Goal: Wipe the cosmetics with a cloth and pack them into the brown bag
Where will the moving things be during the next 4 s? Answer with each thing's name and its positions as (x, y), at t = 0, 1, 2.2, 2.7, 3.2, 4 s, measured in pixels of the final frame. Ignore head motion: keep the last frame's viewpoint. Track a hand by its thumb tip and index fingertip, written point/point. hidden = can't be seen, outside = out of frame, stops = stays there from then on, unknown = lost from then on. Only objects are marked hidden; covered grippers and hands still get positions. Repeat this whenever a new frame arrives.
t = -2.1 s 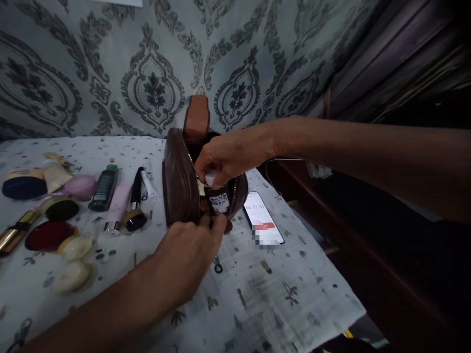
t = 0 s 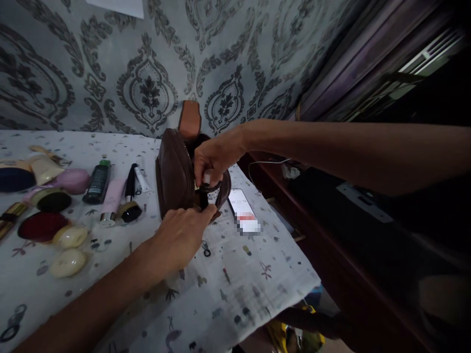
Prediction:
brown leather bag: (191, 176) (189, 178) (196, 185) (195, 184) (194, 182) hidden
left hand: (195, 222)/(210, 212) (193, 220)/(207, 212) (196, 189)/(194, 186) (194, 193)/(193, 191) (193, 194)/(192, 194) unknown
right hand: (213, 184)/(199, 188) (206, 185)/(200, 184) (221, 186)/(215, 184) unknown

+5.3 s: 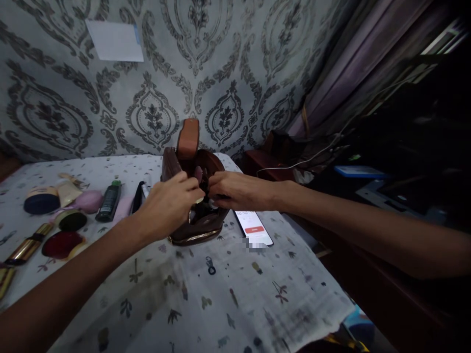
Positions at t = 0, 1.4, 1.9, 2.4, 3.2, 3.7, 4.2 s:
white cloth: hidden (146, 281) (147, 282) (150, 279) hidden hidden (130, 301)
left hand: (191, 199)/(199, 202) (158, 245)/(171, 251) (160, 246)/(171, 253) (161, 246)/(173, 253) (161, 249)/(175, 252) (149, 291)/(157, 272) (138, 310)/(140, 268)

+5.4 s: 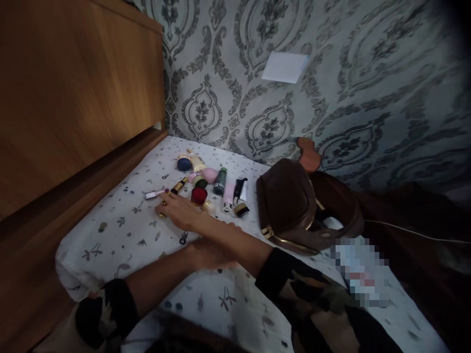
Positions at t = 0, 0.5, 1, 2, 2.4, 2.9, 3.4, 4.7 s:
white cloth: hidden hidden hidden (225, 246) (234, 231) (254, 231) (231, 245) (246, 242)
pink lip gloss tube: (154, 194) (173, 198) (206, 206) (248, 238) (248, 243) (241, 248) (234, 254) (247, 251)
right hand: (167, 208)/(158, 211) (148, 201)/(146, 201) (208, 205)/(211, 190) (252, 242)/(246, 237) (253, 240)/(241, 242) (260, 238)/(247, 245) (246, 247)/(231, 250) (233, 252)/(234, 237)

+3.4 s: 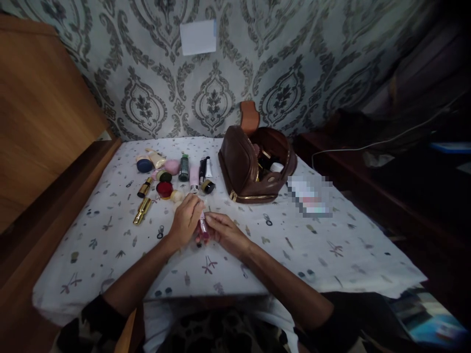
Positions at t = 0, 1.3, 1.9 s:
white cloth: (197, 221) (209, 213) (192, 213)
pink lip gloss tube: (202, 227) (214, 220) (207, 217)
left hand: (201, 201)/(203, 210) (204, 204)/(210, 197) (199, 197)/(202, 196)
right hand: (205, 217)/(199, 225) (200, 226)/(202, 213) (203, 224)/(201, 212)

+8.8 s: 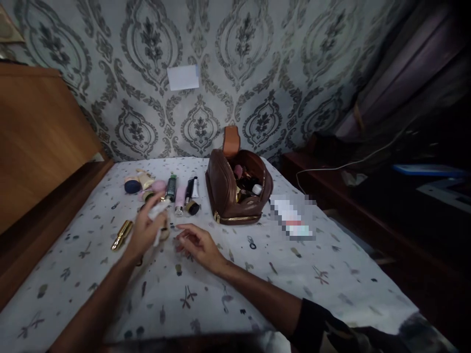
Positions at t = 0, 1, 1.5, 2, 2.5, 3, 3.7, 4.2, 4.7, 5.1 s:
white cloth: hidden (176, 227) (176, 228) (177, 230) (167, 226) (158, 226) (159, 243) (173, 238) (171, 250) (171, 252)
gold and black cosmetic bottle: hidden (176, 246) (176, 246) (177, 248) (175, 242) (169, 242) (164, 247) (182, 220) (179, 238) (180, 251)
right hand: (179, 240)/(175, 231) (192, 197)/(192, 190) (192, 196)/(195, 187) (189, 190)/(194, 189) (185, 202)/(184, 199) (164, 255)/(172, 245) (165, 262)/(169, 250) (177, 239)/(181, 233) (174, 242)/(181, 227) (177, 240)/(180, 225)

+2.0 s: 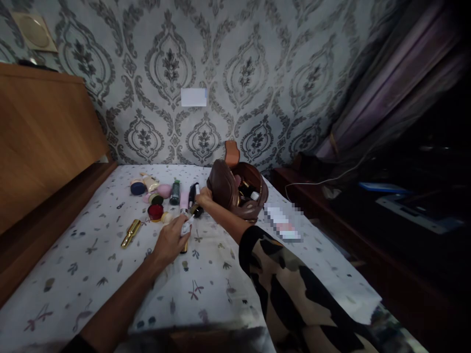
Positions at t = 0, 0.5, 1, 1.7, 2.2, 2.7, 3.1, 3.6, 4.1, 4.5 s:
white cloth: (185, 228) (179, 223) (172, 223) (176, 235) (185, 233) (184, 244) (184, 246) (183, 254) (239, 237) (245, 230)
gold and black cosmetic bottle: (184, 245) (184, 239) (179, 239) (177, 241) (192, 219) (189, 234) (190, 246) (198, 236) (275, 191) (261, 191)
left hand: (187, 229)/(190, 224) (185, 221)/(184, 220) (182, 215)/(173, 227) (181, 213)/(197, 216) (195, 224)/(197, 214) (191, 220)/(189, 231) (197, 223)/(193, 225) (201, 224)/(197, 226) (254, 220)/(246, 204) (249, 229)/(249, 212)
right hand: (193, 194)/(197, 194) (192, 204)/(190, 202) (178, 248)/(181, 242) (181, 252)/(180, 245) (191, 233)/(190, 230) (188, 236)/(191, 226) (191, 234)/(190, 223) (210, 228)/(207, 223) (282, 187)/(283, 183) (264, 188)/(261, 182)

